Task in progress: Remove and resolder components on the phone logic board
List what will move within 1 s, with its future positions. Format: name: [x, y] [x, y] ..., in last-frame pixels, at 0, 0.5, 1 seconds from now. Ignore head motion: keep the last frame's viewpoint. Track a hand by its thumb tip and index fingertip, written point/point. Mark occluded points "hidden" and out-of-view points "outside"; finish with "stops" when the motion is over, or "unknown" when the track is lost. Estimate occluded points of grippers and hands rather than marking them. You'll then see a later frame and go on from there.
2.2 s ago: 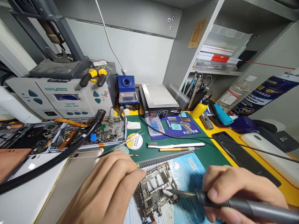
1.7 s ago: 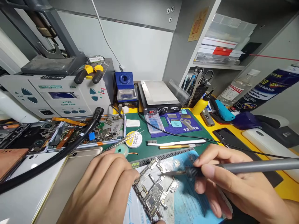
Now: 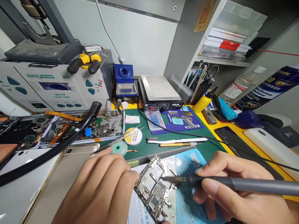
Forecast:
phone logic board: [155, 189] [155, 189] [167, 189]
grey soldering iron: [231, 184] [231, 183] [239, 167]
left hand: [155, 208]/[137, 187] [157, 207]/[135, 190] [143, 198]/[159, 181]
right hand: [196, 175]/[202, 181] [196, 174]/[204, 182] [206, 162]/[209, 171]

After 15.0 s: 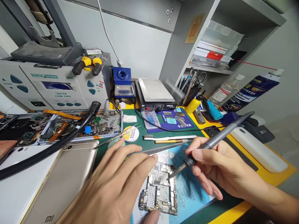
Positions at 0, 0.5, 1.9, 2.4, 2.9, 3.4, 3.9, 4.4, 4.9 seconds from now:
grey soldering iron: [211, 142] [229, 185] [204, 143] [204, 145] [204, 146] [204, 147] [205, 147] [205, 147] [208, 148]
left hand: [150, 195]/[158, 163] [151, 196]/[154, 159] [150, 194]/[151, 158] [151, 193]/[153, 157] [151, 192]/[152, 154] [148, 194]/[151, 160] [148, 193]/[152, 158] [151, 192]/[153, 155] [147, 191]/[152, 157]
right hand: [190, 151]/[190, 156] [199, 192]/[206, 193] [177, 161]/[179, 163] [176, 163]/[179, 164] [176, 163]/[180, 165] [176, 164]/[179, 165] [176, 163]/[179, 164] [175, 164]/[178, 165] [176, 170]/[180, 166]

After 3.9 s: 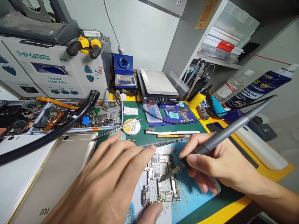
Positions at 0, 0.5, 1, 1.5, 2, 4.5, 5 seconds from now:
grey soldering iron: [214, 142] [214, 143] [217, 144] [219, 144] [219, 143] [233, 136] [261, 188]
right hand: [181, 158]/[184, 160] [180, 160]/[183, 160] [181, 166]/[184, 161] [183, 166]/[185, 163] [182, 164]/[185, 163] [211, 140]/[206, 142] [221, 193]/[244, 206]

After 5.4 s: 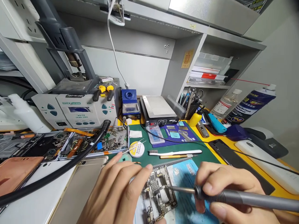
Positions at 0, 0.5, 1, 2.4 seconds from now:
phone logic board: hidden [152, 193] [163, 199] [160, 197]
grey soldering iron: [234, 197] [224, 179] [230, 182] [219, 199]
right hand: [206, 208]/[212, 199] [192, 181]/[195, 186] [198, 189]/[199, 188] [190, 197]/[190, 195]

